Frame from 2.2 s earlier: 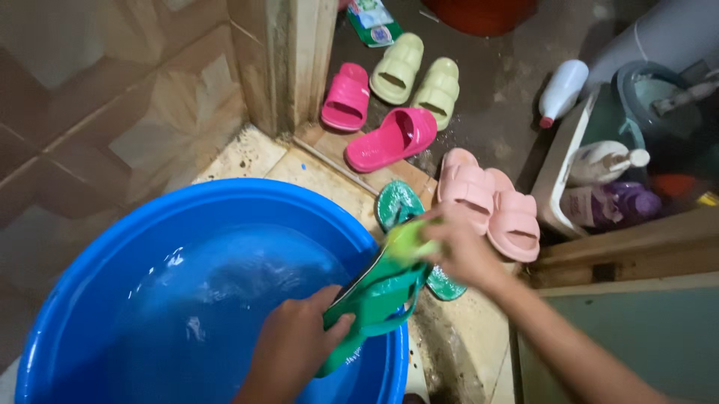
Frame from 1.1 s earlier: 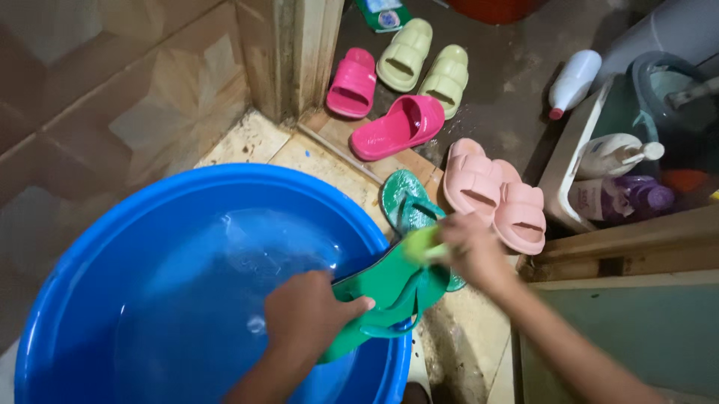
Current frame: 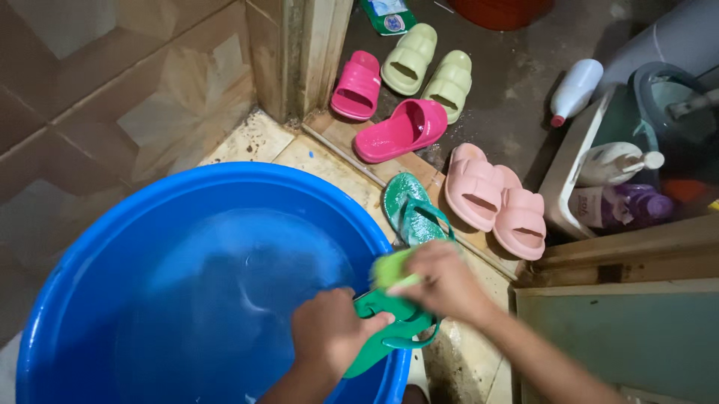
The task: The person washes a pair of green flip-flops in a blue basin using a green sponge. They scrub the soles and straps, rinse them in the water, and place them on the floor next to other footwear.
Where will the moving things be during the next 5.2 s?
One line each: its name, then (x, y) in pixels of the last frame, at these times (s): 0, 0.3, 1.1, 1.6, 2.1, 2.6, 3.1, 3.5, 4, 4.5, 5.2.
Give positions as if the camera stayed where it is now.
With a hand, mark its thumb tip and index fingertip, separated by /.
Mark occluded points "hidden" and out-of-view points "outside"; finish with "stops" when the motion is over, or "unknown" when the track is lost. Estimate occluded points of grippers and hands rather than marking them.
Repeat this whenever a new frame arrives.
green flip-flop with black sole: (388, 320) (385, 336) (366, 345) (389, 318) (392, 318) (388, 319) (392, 302) (385, 329) (386, 327) (388, 316) (379, 333)
lime green scrub brush: (398, 269) (407, 287) (398, 297) (463, 256) (442, 241) (427, 270) (407, 323) (406, 296) (427, 275) (406, 342) (406, 272)
left hand: (392, 320)/(352, 317) (395, 324)/(352, 321) (376, 336)/(336, 330) (367, 312)/(338, 295) (384, 318)/(349, 299) (374, 308)/(348, 329) (368, 319)/(346, 332) (369, 321)/(346, 337) (369, 322)/(348, 338) (365, 323)/(345, 336) (361, 325)/(341, 338)
right hand: (392, 295)/(413, 281) (403, 333)/(422, 307) (382, 347)/(399, 322) (453, 253)/(452, 254) (433, 261)/(436, 255) (426, 283)/(437, 260) (411, 330)/(408, 310) (413, 305)/(421, 292) (439, 291)/(437, 281) (415, 348)/(400, 333) (400, 282)/(418, 271)

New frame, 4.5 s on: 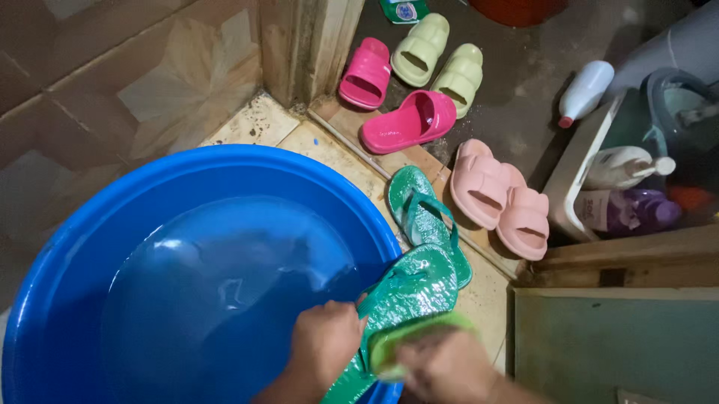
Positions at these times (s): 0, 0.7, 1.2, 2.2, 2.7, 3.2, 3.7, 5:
green flip-flop with black sole: (391, 312) (382, 329) (379, 255) (395, 308) (385, 311) (375, 313) (245, 303) (220, 196)
lime green scrub brush: (410, 339) (412, 269) (434, 269) (468, 206) (449, 256) (402, 309) (384, 255) (324, 129)
left hand: (368, 318)/(347, 330) (364, 319)/(343, 332) (362, 259)/(368, 277) (380, 352)/(343, 281) (362, 334)/(339, 298) (361, 324)/(341, 299) (229, 316)/(189, 296) (173, 181)/(171, 137)
right hand: (418, 346)/(404, 330) (406, 278)/(424, 268) (422, 301)/(428, 271) (460, 221)/(460, 211) (441, 264)/(475, 268) (428, 313)/(421, 307) (386, 273)/(387, 264) (317, 140)/(325, 119)

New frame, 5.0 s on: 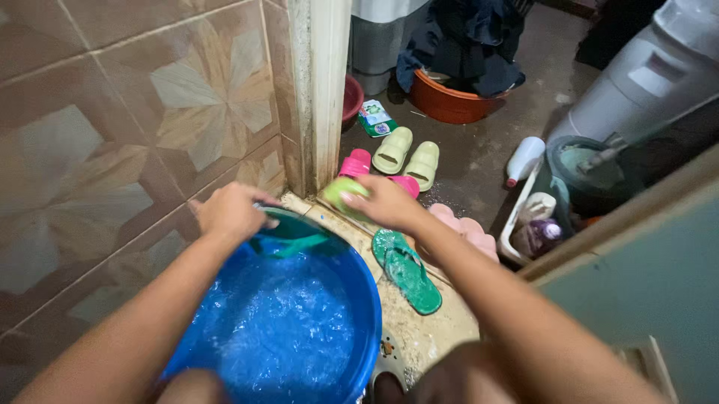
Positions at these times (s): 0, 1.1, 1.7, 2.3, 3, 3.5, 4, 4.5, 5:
green flip-flop with black sole: (294, 233) (297, 185) (257, 188) (278, 182) (292, 189) (273, 206) (268, 213) (198, 251) (276, 201)
lime green scrub brush: (346, 195) (363, 153) (281, 158) (322, 145) (381, 150) (353, 148) (331, 157) (296, 172) (345, 148)
left hand: (273, 226)/(273, 205) (250, 192)/(251, 165) (259, 186)/(252, 168) (250, 189)/(248, 164) (239, 209)/(240, 186) (284, 209)/(279, 185) (277, 204)/(276, 184) (277, 201)/(278, 187) (285, 203)/(284, 181)
right hand: (342, 200)/(347, 191) (333, 158)/(347, 153) (271, 178)/(298, 170) (300, 155)/(323, 152) (365, 173)/(370, 152) (348, 151)/(351, 138) (314, 168)/(326, 161) (296, 188)/(321, 178) (340, 161)/(357, 154)

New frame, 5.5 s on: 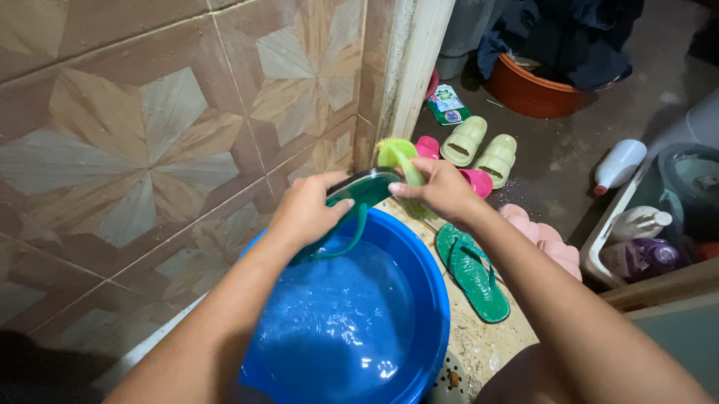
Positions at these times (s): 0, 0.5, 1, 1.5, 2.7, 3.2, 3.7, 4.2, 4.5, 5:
green flip-flop with black sole: (348, 204) (319, 262) (324, 239) (327, 226) (317, 267) (312, 263) (313, 264) (316, 236) (321, 237) (322, 253)
lime green scrub brush: (402, 166) (349, 178) (379, 162) (392, 165) (358, 232) (389, 289) (328, 227) (340, 233) (366, 297) (380, 265)
left hand: (353, 203)/(356, 183) (356, 203)/(346, 191) (347, 202)/(348, 184) (338, 198)/(344, 178) (327, 246)/(329, 227) (307, 250)/(315, 235) (302, 240)/(313, 231) (298, 223)/(319, 211) (282, 227)/(306, 221) (300, 229)/(304, 221)
right hand: (391, 191)/(393, 181) (351, 188)/(371, 194) (370, 173)/(395, 178) (383, 164)/(387, 168) (378, 217)/(372, 231) (403, 279)/(398, 300) (349, 231)/(347, 235) (369, 219)/(366, 243) (393, 260)/(370, 277) (368, 270)/(371, 261)

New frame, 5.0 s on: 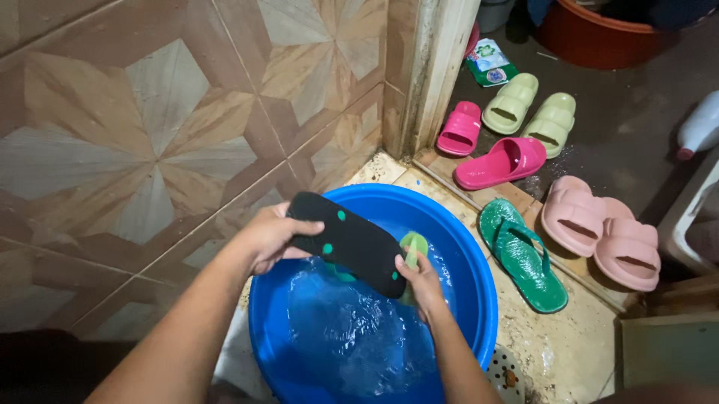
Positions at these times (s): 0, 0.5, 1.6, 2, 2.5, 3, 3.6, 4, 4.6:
green flip-flop with black sole: (348, 244) (357, 258) (366, 197) (358, 197) (362, 213) (341, 222) (363, 218) (347, 287) (319, 255)
lime green scrub brush: (413, 254) (415, 276) (361, 211) (377, 207) (415, 213) (370, 205) (435, 238) (409, 205) (386, 264)
left hand: (321, 223)/(325, 212) (343, 236)/(344, 212) (322, 171)/(343, 167) (316, 170)/(336, 164) (323, 174)/(345, 177) (336, 175)/(352, 187) (306, 202)/(331, 200) (359, 251)/(358, 233) (329, 198)/(336, 209)
right hand: (400, 260)/(403, 249) (406, 274)/(409, 268) (367, 202)/(376, 198) (382, 199)/(393, 196) (415, 196)/(423, 199) (385, 197)/(399, 199) (440, 218)/(437, 208) (391, 217)/(395, 204) (401, 263)/(389, 276)

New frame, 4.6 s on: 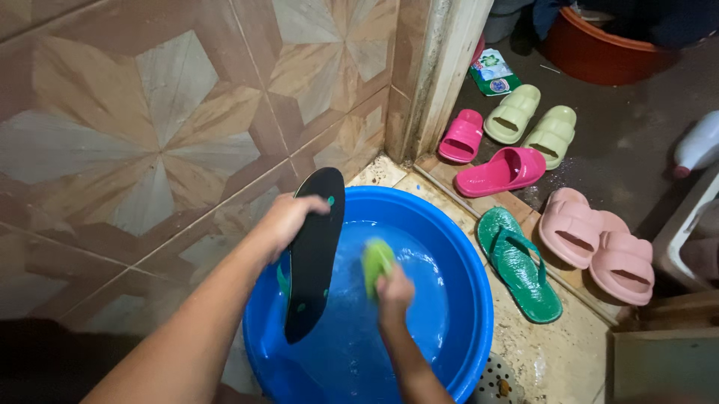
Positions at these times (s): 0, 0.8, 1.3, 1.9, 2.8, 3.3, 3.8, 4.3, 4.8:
green flip-flop with black sole: (312, 256) (316, 276) (314, 273) (314, 286) (318, 285) (291, 220) (281, 230) (271, 210) (282, 226)
lime green scrub brush: (379, 267) (328, 235) (408, 311) (369, 171) (397, 218) (395, 293) (389, 226) (347, 240) (393, 242)
left hand: (325, 199)/(331, 210) (328, 173)/(349, 196) (317, 170)/(321, 207) (329, 175)/(349, 201) (359, 225)/(370, 211) (319, 238)/(358, 203) (321, 240)/(358, 214) (332, 243)/(332, 239) (327, 258)/(360, 237)
right hand: (394, 266)/(381, 279) (360, 235)/(357, 252) (405, 303)/(398, 317) (362, 161)/(379, 168) (400, 191)/(420, 196) (418, 275)/(405, 292) (410, 207)/(408, 231) (382, 219)/(387, 241) (414, 225)/(417, 236)

